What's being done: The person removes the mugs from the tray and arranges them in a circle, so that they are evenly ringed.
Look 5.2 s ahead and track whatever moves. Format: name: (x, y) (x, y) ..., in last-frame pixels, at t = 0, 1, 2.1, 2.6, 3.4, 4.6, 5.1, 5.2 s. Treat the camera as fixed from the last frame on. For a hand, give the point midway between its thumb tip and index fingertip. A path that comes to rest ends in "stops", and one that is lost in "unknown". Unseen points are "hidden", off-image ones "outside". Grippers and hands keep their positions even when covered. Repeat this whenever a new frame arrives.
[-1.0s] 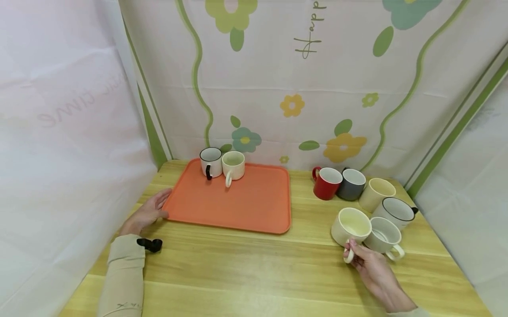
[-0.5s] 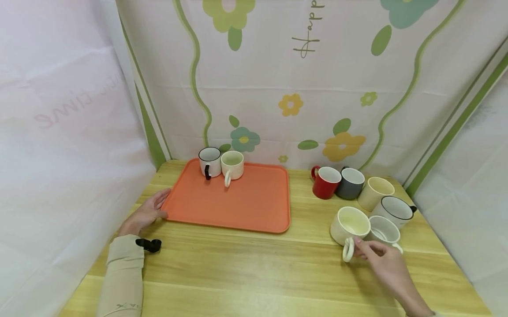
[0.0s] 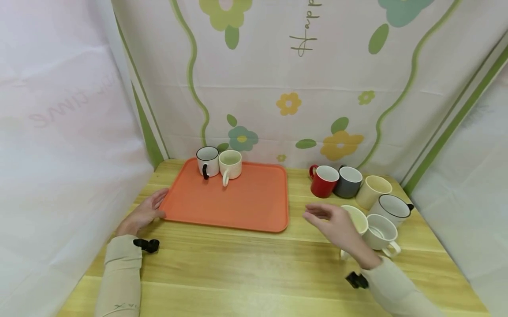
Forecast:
cream mug: (230, 164) (231, 164) (247, 192) (290, 202) (318, 210) stops
right hand: (305, 213) (223, 182) (242, 204) (281, 221) (303, 224) (287, 218) (230, 187) (222, 182)

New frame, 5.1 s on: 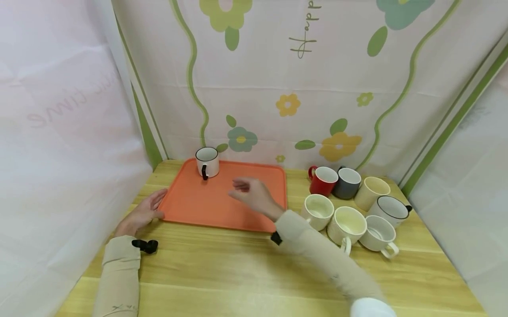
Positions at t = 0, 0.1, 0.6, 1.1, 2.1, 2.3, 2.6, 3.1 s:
small white mug with black rim and handle: (208, 162) (208, 162) (208, 162) (206, 168) (246, 179) (269, 175) (296, 178) hidden
right hand: (229, 187) (221, 183) (201, 179) (200, 182) (228, 189) (249, 181) (273, 177) unknown

